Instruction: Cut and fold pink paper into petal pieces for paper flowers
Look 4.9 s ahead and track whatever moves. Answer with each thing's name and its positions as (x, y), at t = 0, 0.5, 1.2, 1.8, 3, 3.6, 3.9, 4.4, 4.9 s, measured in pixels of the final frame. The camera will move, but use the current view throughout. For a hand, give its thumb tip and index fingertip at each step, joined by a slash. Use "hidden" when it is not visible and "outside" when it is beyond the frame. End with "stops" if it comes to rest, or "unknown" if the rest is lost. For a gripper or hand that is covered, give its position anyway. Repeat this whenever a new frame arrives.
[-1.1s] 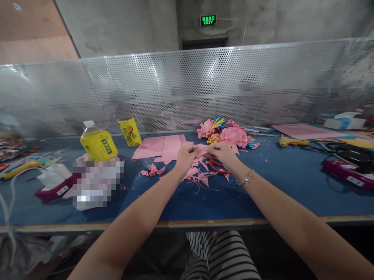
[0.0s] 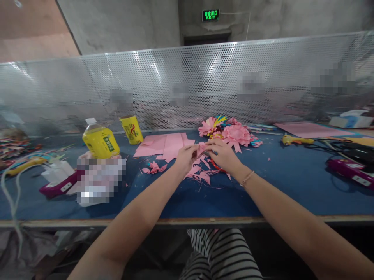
left hand: (200, 146)/(201, 146) (200, 145)/(200, 147) (202, 146)/(203, 149) (205, 148)/(204, 151) (204, 150)/(203, 152) (202, 147)/(201, 148) (206, 149)/(204, 149) stops
right hand: (208, 150)/(203, 151) (209, 150)/(205, 150) (207, 147)/(207, 145) (207, 147)/(206, 147) (211, 144)/(207, 144) (208, 148)/(206, 147) (210, 145)/(209, 147) stops

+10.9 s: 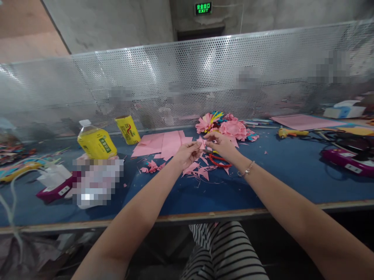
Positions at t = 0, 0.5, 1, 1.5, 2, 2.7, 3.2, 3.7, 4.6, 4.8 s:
right hand: (206, 143)/(206, 139) (207, 144)/(205, 141) (207, 144)/(205, 141) (207, 143)/(205, 141) (206, 146)/(205, 143) (205, 146)/(206, 144) stops

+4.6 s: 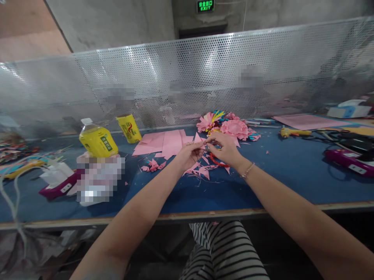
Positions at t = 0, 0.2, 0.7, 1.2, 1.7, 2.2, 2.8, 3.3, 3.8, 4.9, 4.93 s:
right hand: (208, 144)/(206, 144) (208, 144)/(206, 145) (209, 148)/(203, 148) (206, 143)/(210, 150) (205, 144)/(211, 152) (204, 144)/(211, 152) (208, 144)/(207, 140) (207, 143)/(207, 141) (207, 145)/(207, 143) stops

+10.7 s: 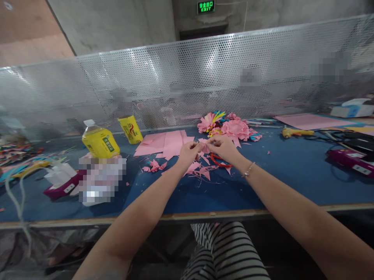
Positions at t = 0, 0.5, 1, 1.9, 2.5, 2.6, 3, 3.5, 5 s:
left hand: (203, 142)/(201, 150) (200, 143)/(198, 143) (202, 144)/(202, 142) (202, 144)/(200, 139) (203, 145)/(204, 144) (204, 145)/(205, 144) (207, 145)/(207, 142) (207, 147)/(204, 141) (205, 145)/(203, 142)

